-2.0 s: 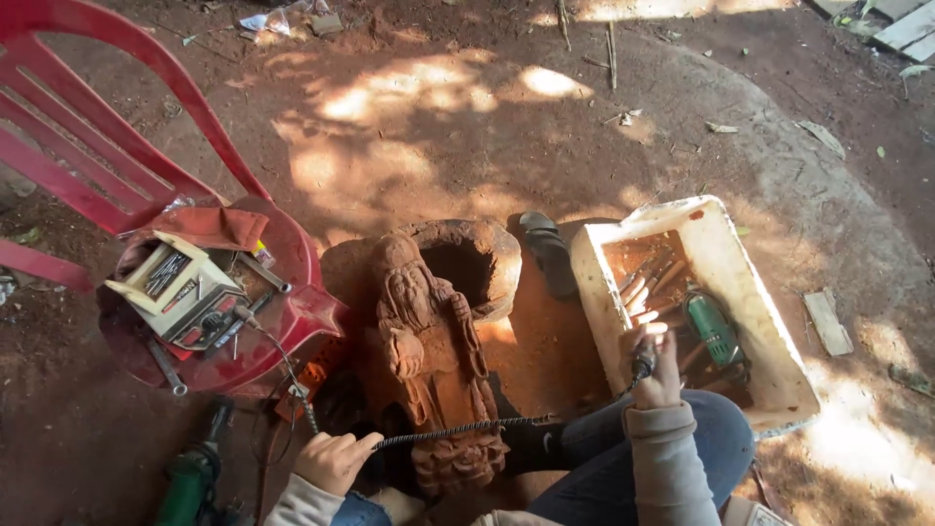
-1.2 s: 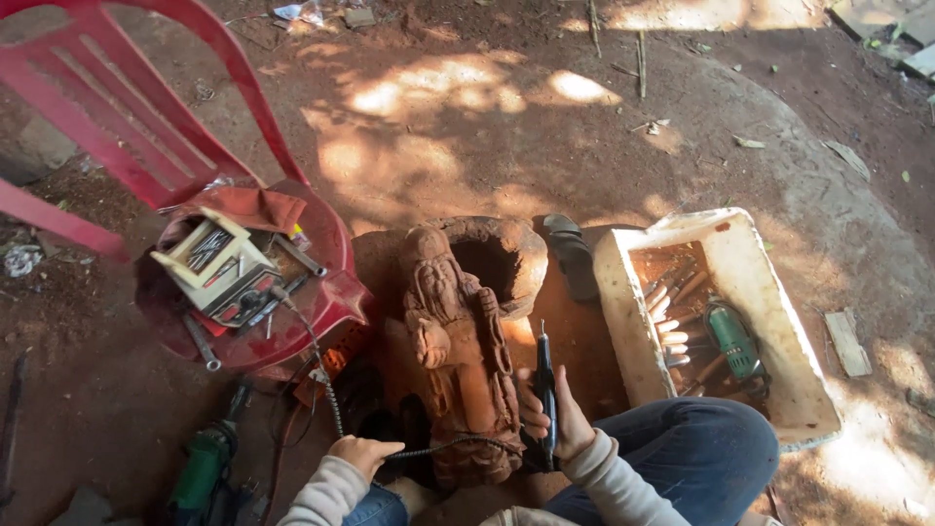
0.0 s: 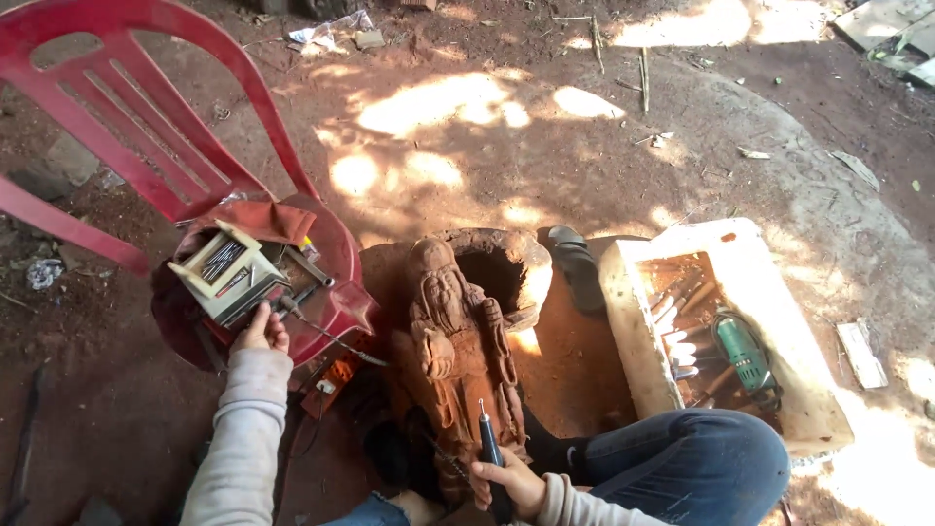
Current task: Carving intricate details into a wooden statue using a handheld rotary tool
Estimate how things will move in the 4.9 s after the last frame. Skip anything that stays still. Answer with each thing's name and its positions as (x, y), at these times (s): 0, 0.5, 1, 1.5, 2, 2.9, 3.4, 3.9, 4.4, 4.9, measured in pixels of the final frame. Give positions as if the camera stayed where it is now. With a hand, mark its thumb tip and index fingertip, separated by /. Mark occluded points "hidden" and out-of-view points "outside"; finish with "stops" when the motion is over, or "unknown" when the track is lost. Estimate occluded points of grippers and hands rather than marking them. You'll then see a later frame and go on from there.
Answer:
black rotary tool handpiece: (492, 462) (495, 454) (500, 453) (494, 443) (454, 488) (470, 524) (474, 523) (482, 517) (481, 521) (494, 502)
left hand: (260, 305)/(265, 312) (255, 302)/(266, 309) (256, 310)/(269, 314) (253, 332)/(262, 336) (462, 525)/(442, 477) outside/(472, 486) outside/(470, 492) outside/(468, 500) outside/(469, 505) outside/(482, 502)
right hand: (475, 464)/(482, 473) (476, 462)/(487, 470) (485, 470)/(490, 473) (498, 443)/(482, 465) (460, 476)/(453, 477) (472, 486)/(474, 525) (474, 480)/(485, 525) (475, 473)/(486, 512) (472, 475)/(490, 519) (485, 464)/(494, 494)

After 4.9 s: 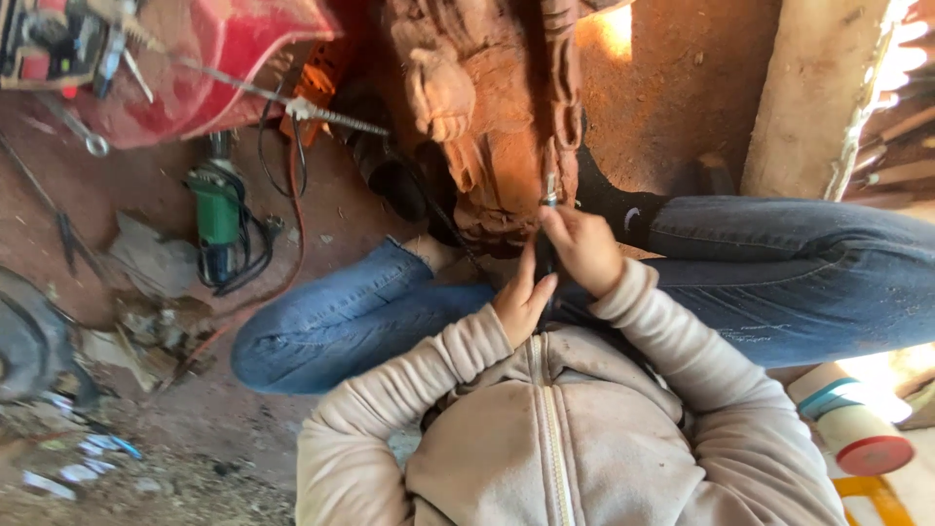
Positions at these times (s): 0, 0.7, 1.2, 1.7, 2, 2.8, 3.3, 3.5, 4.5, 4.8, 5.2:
black rotary tool handpiece: (546, 245) (593, 240) (587, 238) (585, 235) (587, 234) (586, 232) (587, 230) (591, 227) (588, 230) (586, 232) (578, 230)
left hand: (553, 283)/(533, 239) (613, 260)/(597, 236) (609, 257)/(591, 239) (611, 259)/(595, 242) (614, 259)/(597, 245) (614, 257)/(595, 241) (614, 253)/(594, 237) (610, 247)/(592, 229) (607, 254)/(592, 237) (608, 256)/(592, 237) (608, 255)/(586, 229)
right hand: (542, 210)/(548, 237) (561, 213)/(592, 226) (560, 213)/(592, 223) (561, 213)/(591, 223) (563, 214)/(593, 222) (563, 211)/(590, 220) (564, 207)/(592, 217) (567, 199)/(595, 211) (563, 204)/(591, 216) stops

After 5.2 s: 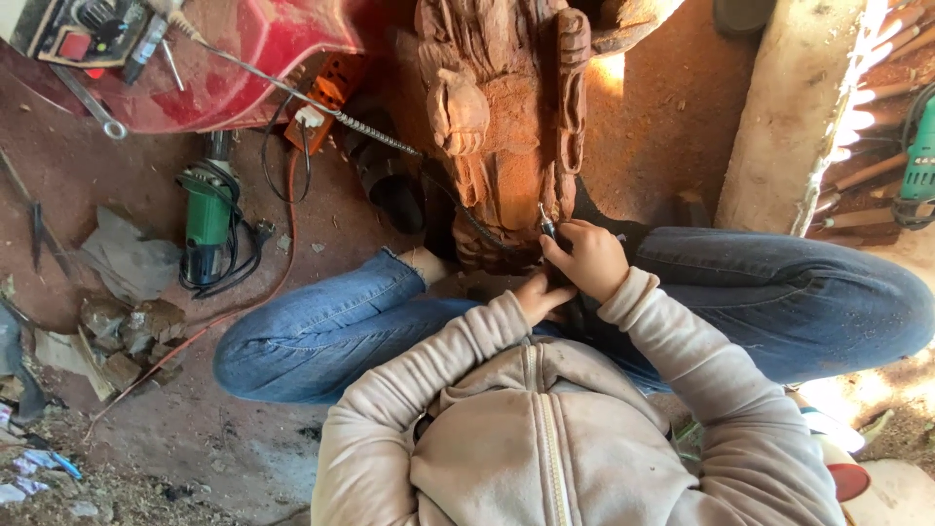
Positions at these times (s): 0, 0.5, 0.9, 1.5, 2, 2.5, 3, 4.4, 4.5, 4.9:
black rotary tool handpiece: (558, 263) (519, 264) (540, 247) (541, 240) (540, 238) (541, 237) (545, 238) (559, 237) (559, 237) (549, 241)
left hand: (585, 287)/(565, 263) (520, 287)/(515, 256) (539, 269)/(533, 230) (542, 259)/(536, 218) (541, 256)/(534, 215) (541, 255)/(533, 216) (543, 256)/(537, 219) (563, 252)/(550, 210) (566, 260)/(551, 216) (554, 265)/(541, 223)
right hand: (543, 238)/(568, 252) (518, 248)/(534, 271) (539, 221)/(558, 252) (541, 209)/(567, 247) (540, 207)/(563, 246) (539, 205)/(565, 246) (543, 210)/(563, 245) (561, 201)/(560, 232) (561, 201)/(561, 233) (550, 209)/(550, 232)

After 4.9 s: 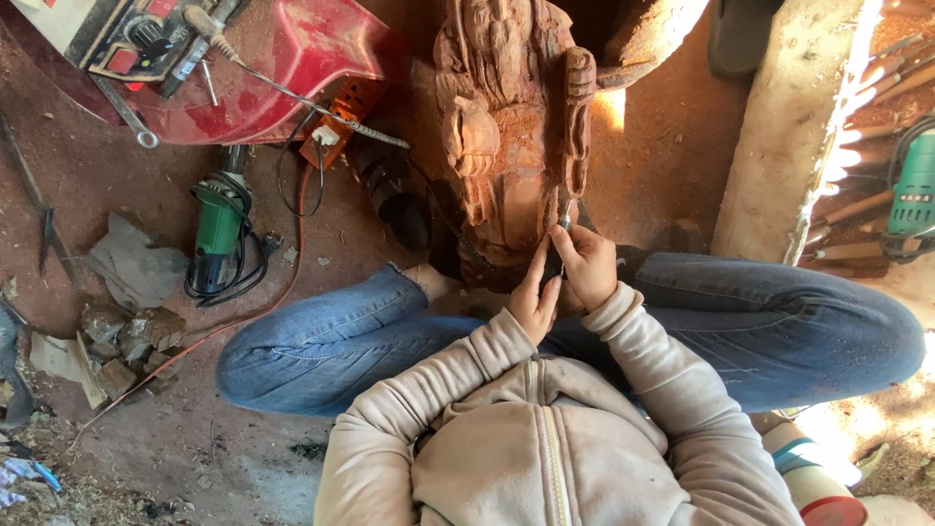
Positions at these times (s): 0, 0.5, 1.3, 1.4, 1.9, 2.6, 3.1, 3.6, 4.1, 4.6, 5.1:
black rotary tool handpiece: (554, 259) (546, 265) (550, 276) (549, 276) (560, 275) (562, 275) (568, 288) (568, 288) (565, 290) stops
left hand: (558, 282)/(546, 241) (549, 281)/(538, 240) (554, 297)/(543, 258) (552, 296)/(541, 257) (562, 292)/(551, 255) (567, 289)/(553, 253) (583, 293)/(563, 255) (579, 291)/(559, 252) (576, 292)/(556, 252) (574, 290)/(554, 253) (570, 292)/(548, 252)
right hand: (556, 228)/(555, 250) (545, 231)/(557, 259) (547, 243)/(566, 271) (547, 242)/(567, 270) (560, 244)/(570, 265) (564, 238)/(566, 262) (567, 238)/(567, 256) (567, 237)/(567, 258) (564, 238)/(562, 255) (560, 239)/(558, 256) (557, 238)/(555, 252)

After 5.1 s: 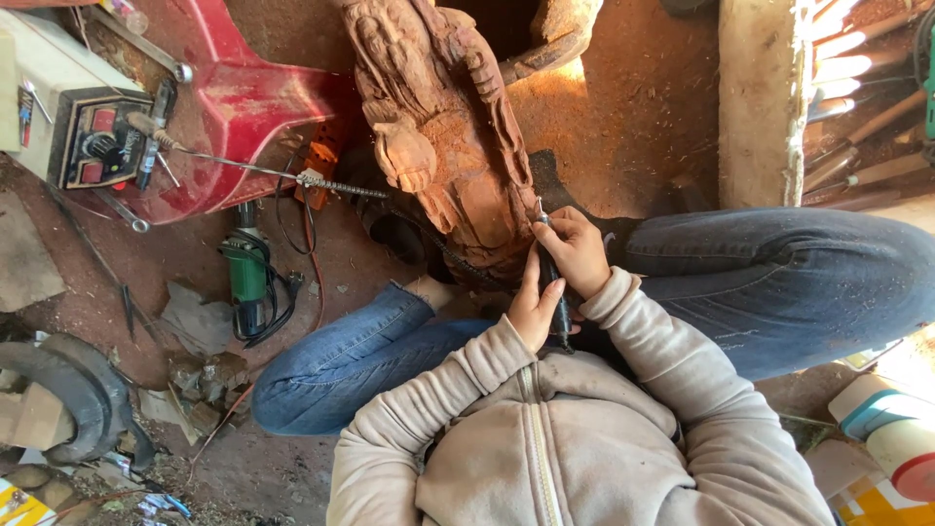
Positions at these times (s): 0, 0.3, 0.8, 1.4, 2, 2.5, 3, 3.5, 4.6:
left hand: (561, 278)/(535, 241) (560, 275)/(533, 242) (566, 269)/(535, 237) (564, 272)/(525, 240) (567, 269)/(527, 239) (565, 267)/(524, 237) (567, 265)/(527, 236) (580, 262)/(529, 235) (577, 267)/(528, 236)

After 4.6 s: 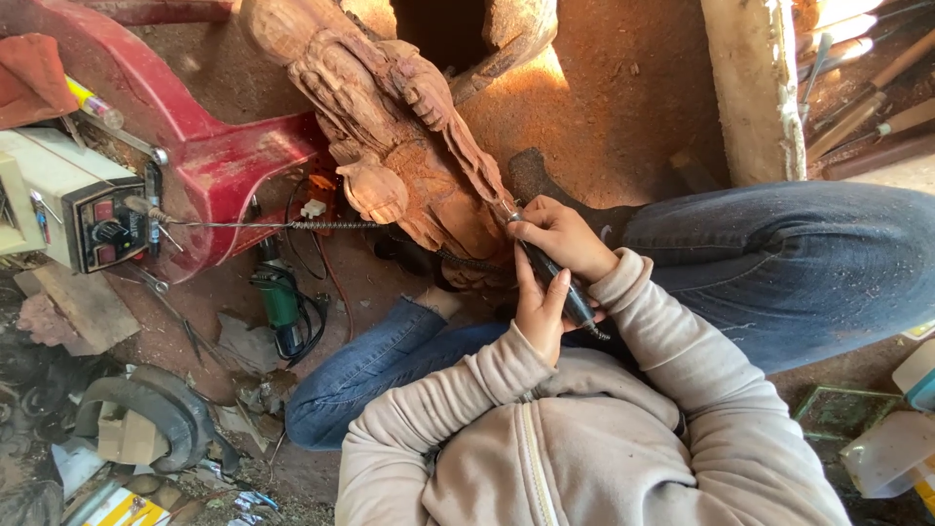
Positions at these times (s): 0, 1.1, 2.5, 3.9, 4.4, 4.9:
black rotary tool handpiece: (548, 273) (548, 274) (513, 278) (536, 260) stops
left hand: (566, 267)/(519, 239) (565, 270)/(519, 240) (520, 294)/(507, 261) (551, 273)/(533, 243) stops
right hand: (513, 228)/(526, 245) (515, 228)/(528, 242) (505, 256)/(521, 270) (519, 236)/(546, 255) stops

